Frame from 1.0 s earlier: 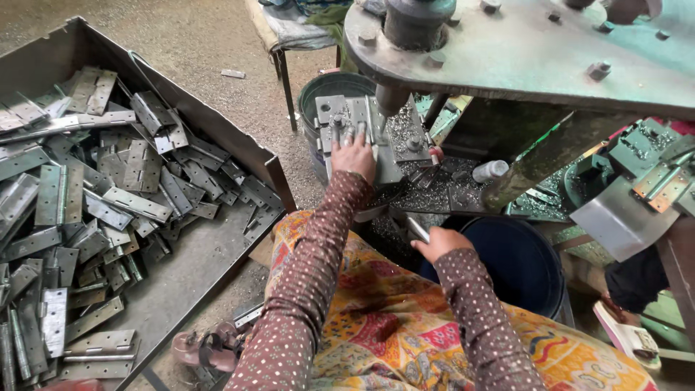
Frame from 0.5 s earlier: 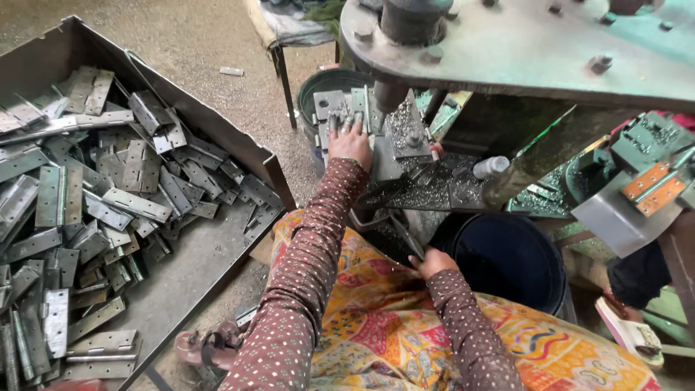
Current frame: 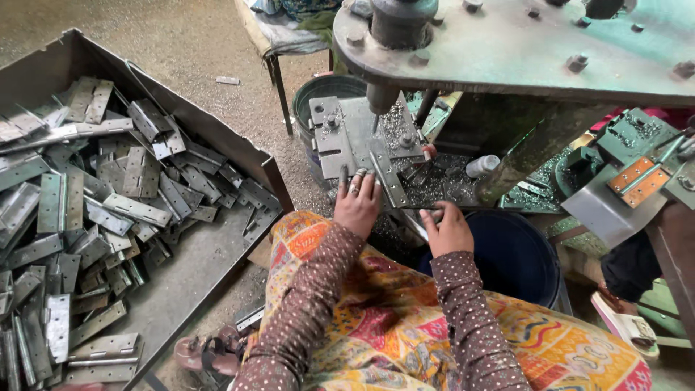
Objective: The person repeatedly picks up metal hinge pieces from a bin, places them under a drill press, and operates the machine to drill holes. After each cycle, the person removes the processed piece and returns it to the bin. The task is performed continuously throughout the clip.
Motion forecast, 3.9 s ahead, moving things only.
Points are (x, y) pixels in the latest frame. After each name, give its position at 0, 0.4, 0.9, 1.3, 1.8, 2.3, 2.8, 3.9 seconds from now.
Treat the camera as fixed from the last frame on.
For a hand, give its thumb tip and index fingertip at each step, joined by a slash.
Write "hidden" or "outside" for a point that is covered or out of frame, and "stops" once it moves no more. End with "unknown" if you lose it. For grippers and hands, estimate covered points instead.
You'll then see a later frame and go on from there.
steel hinge: (381, 178) (373, 170) (348, 166) (368, 164) (368, 150) (361, 141) (364, 140) (359, 110)
metal drill press lever: (416, 225) (405, 225) (407, 230) (403, 225) (401, 237) stops
left hand: (377, 196)/(377, 182) (362, 164)/(356, 158) (338, 163)/(334, 150) (376, 182)/(361, 162) (375, 180)/(360, 161) (364, 164)/(358, 156) (366, 165)/(361, 160) (358, 150)/(355, 151)
right hand: (423, 212)/(441, 208) (420, 215)/(437, 211) (416, 219)/(429, 220) (413, 225)/(427, 226) (399, 257)/(418, 257) (403, 252)/(422, 252) (407, 246)/(422, 245) (403, 256)/(414, 249)

